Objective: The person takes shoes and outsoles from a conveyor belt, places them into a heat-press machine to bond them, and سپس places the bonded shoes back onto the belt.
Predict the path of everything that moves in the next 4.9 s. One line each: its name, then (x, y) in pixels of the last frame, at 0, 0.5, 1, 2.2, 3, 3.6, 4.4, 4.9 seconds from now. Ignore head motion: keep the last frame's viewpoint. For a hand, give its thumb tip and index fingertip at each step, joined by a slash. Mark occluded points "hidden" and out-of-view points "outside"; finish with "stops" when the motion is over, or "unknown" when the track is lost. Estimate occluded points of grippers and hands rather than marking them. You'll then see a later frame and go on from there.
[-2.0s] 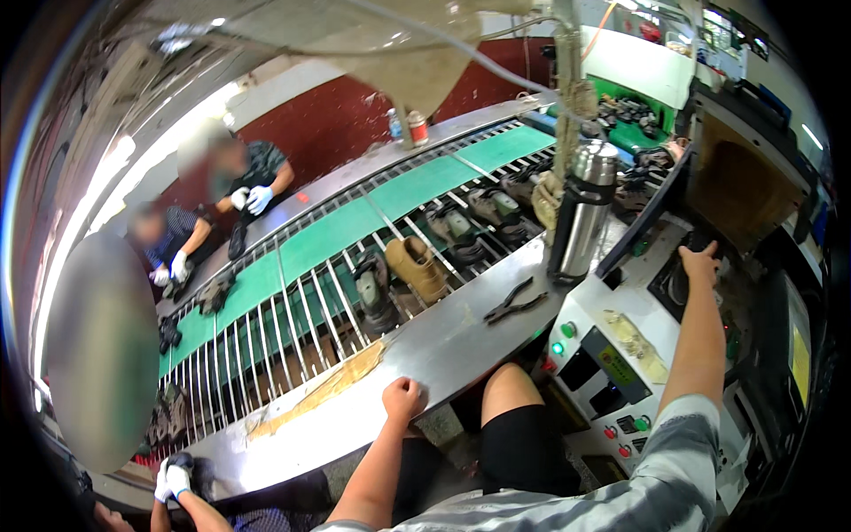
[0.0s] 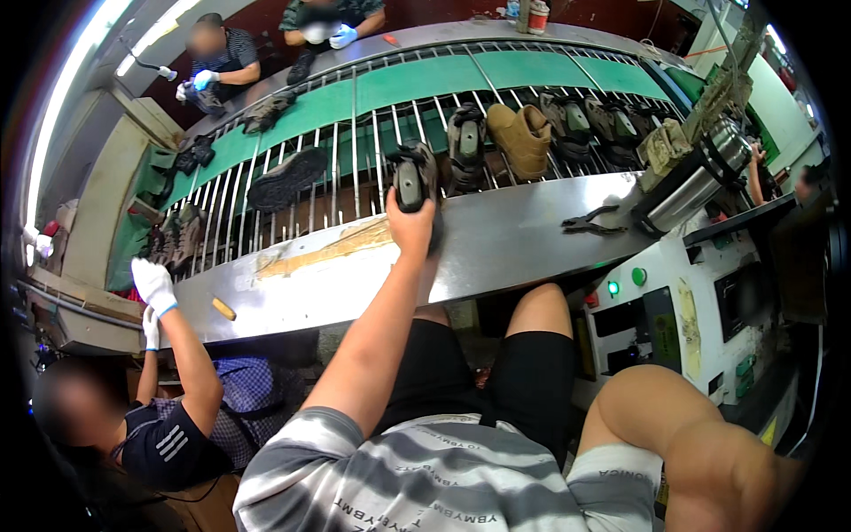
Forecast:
grey-brown hiking shoe on green last: (414, 184) (416, 142) (419, 144) (444, 146) stops
grey-brown hiking shoe on green last: (287, 178) (287, 178) (287, 178) (308, 180) (442, 289) (654, 365) (578, 355) (586, 358)
left hand: (427, 199)/(393, 188) (431, 158)/(404, 148) (437, 159)/(410, 149) (314, 166)/(294, 201) (420, 281)/(463, 282) (613, 390)/(617, 361) (543, 352)/(546, 352) (562, 363)/(573, 337)

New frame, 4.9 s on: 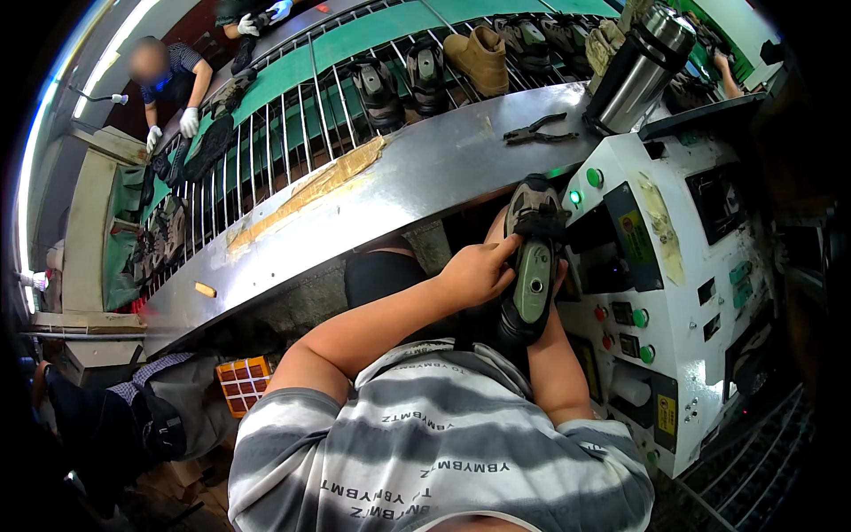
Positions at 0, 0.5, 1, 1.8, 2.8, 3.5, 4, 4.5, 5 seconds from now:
grey-brown hiking shoe on green last: (533, 259) (538, 268) (539, 263) (548, 265) (548, 255) (553, 255) (552, 252) (548, 248) (561, 255)
left hand: (512, 271)/(517, 241) (505, 287)/(518, 264) (499, 267)/(509, 254) (511, 267)/(519, 255) (515, 258)/(516, 253) (529, 289)/(535, 250) (524, 264)/(529, 237) (516, 256)/(519, 233) (530, 280)/(515, 255)
right hand: (575, 260)/(535, 222) (572, 265)/(532, 228) (575, 258)/(532, 225) (586, 267)/(538, 230) (591, 271)/(546, 225) (588, 267)/(543, 230) (593, 264)/(547, 215) (581, 260)/(540, 224) (583, 267)/(547, 231)

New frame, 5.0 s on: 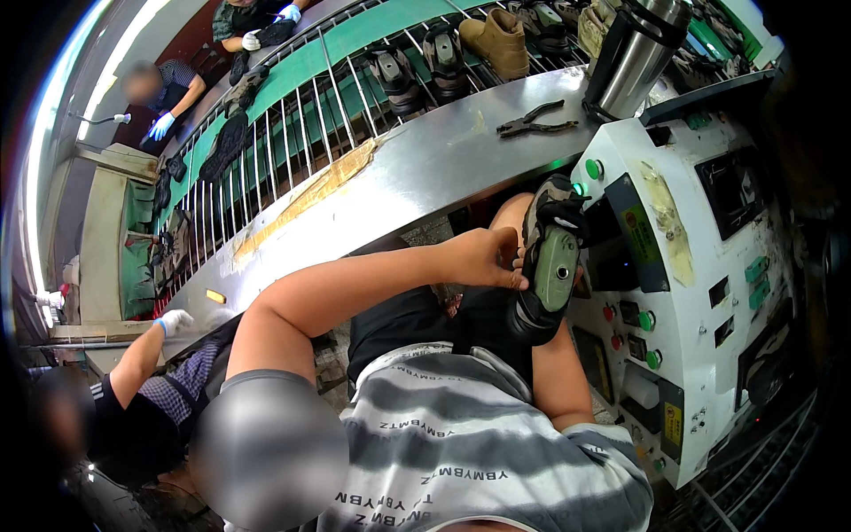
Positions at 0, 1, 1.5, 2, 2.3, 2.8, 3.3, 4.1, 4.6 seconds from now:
grey-brown hiking shoe on green last: (551, 259) (539, 255) (533, 253) (534, 263) (524, 272) (539, 269) (546, 271) (539, 269) (556, 269)
left hand: (520, 286)/(505, 258) (509, 270)/(514, 229) (503, 266)/(500, 228) (509, 267)/(498, 250) (508, 282)/(522, 249) (502, 268)/(512, 254) (528, 267)/(518, 271) (517, 260)/(504, 271) (549, 278)/(542, 297)
right hand: (584, 267)/(545, 230) (583, 264)/(544, 218) (575, 267)/(535, 230) (574, 268)/(539, 223) (564, 273)/(527, 236) (575, 280)/(542, 250) (527, 277)/(539, 259) (583, 269)/(540, 249) (562, 269)/(542, 275)

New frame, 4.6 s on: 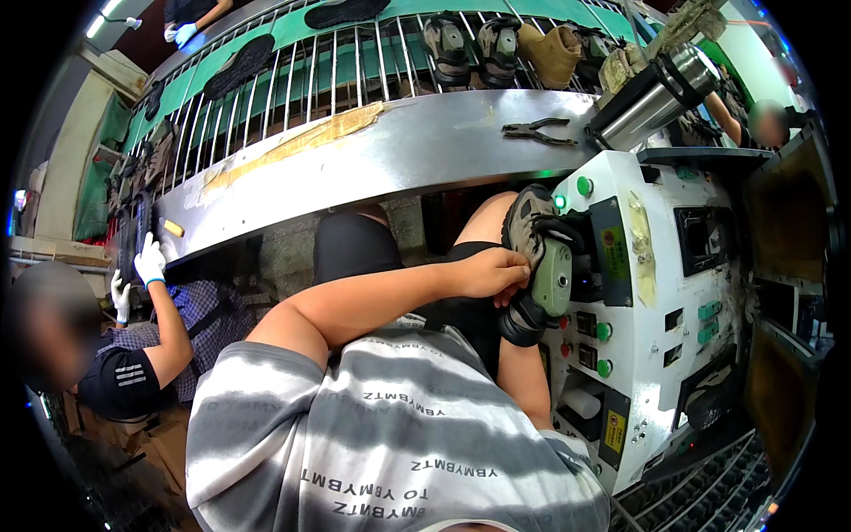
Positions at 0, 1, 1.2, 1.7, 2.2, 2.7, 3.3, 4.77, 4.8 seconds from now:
grey-brown hiking shoe on green last: (537, 263) (535, 278) (584, 302) (733, 258) (712, 244) (721, 233) (721, 233) hidden hidden
grey-brown hiking shoe on green last: (711, 403) (711, 403) (711, 403) (711, 403) (711, 403) (711, 403) (708, 392) (377, 67) (373, 61)
left hand: (530, 270)/(519, 287) (476, 231)/(472, 241) (381, 179)/(383, 186) (351, 169)/(349, 179) (346, 170)/(346, 181) (464, 154)/(469, 155) (444, 162)/(458, 166) (363, 61)/(369, 53) (362, 50)/(367, 42)
right hand: (537, 267)/(515, 270) (563, 291)/(522, 268) (614, 331)/(595, 273) (752, 245)/(755, 257) (729, 220)/(737, 247) (703, 347)/(713, 348) (715, 388)/(729, 404) (449, 150)/(455, 126) (447, 150)/(451, 125)

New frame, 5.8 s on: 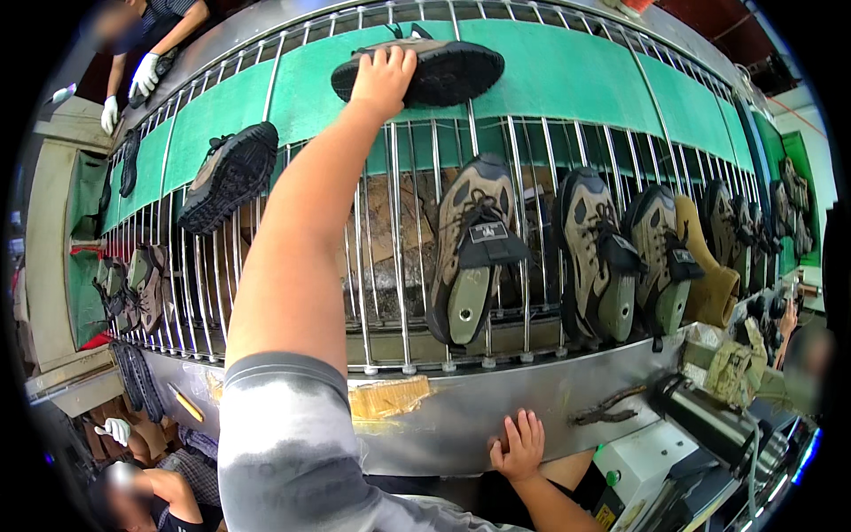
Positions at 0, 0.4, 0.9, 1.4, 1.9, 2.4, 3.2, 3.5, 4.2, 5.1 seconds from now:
grey-brown hiking shoe on green last: (419, 73) (348, 193) outside outside outside outside outside outside outside outside
left hand: (395, 97)/(409, 53) (320, 159)/(341, 173) outside/(425, 530) outside outside outside outside/(542, 530) (549, 501)/(532, 500) (524, 507)/(500, 510) outside
right hand: (499, 443)/(507, 420) (496, 437)/(508, 413) (487, 506)/(483, 458) outside outside outside outside/(505, 529) outside outside outside

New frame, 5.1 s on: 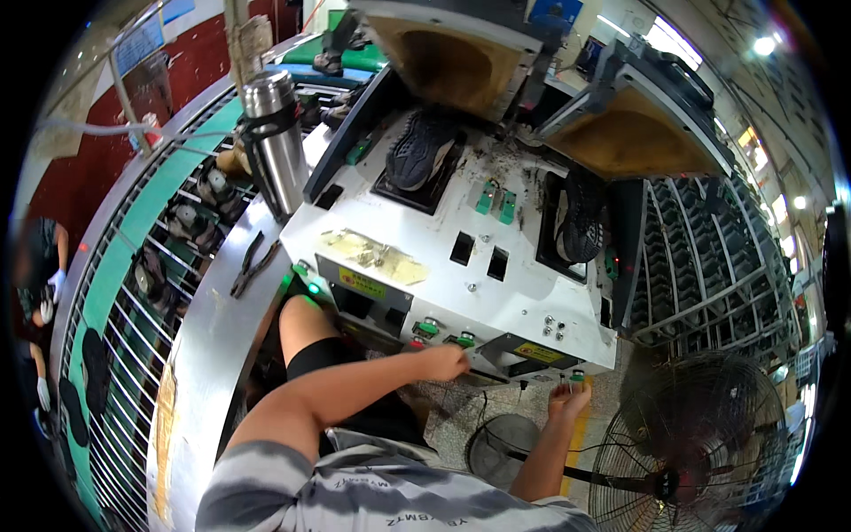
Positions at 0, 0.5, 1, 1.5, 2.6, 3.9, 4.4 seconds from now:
grey-brown hiking shoe on green last: (420, 149) (420, 149) (436, 156) (454, 177) (145, 306) (143, 313) (143, 313)
grey-brown hiking shoe on green last: (96, 371) (96, 371) (96, 371) (96, 371) (96, 371) (119, 425) (192, 364)
left hand: (466, 370)/(462, 371) (273, 354)/(277, 355) (205, 429)/(212, 429) (206, 410)/(211, 411) (154, 297)/(139, 303) (116, 448)/(116, 433) (190, 395)/(216, 372)
right hand: (586, 378)/(576, 381) (420, 331)/(427, 319) (417, 135)/(463, 118) (425, 205)/(465, 194) (228, 365)/(229, 359) (245, 353)/(242, 353) (235, 354)/(207, 366)

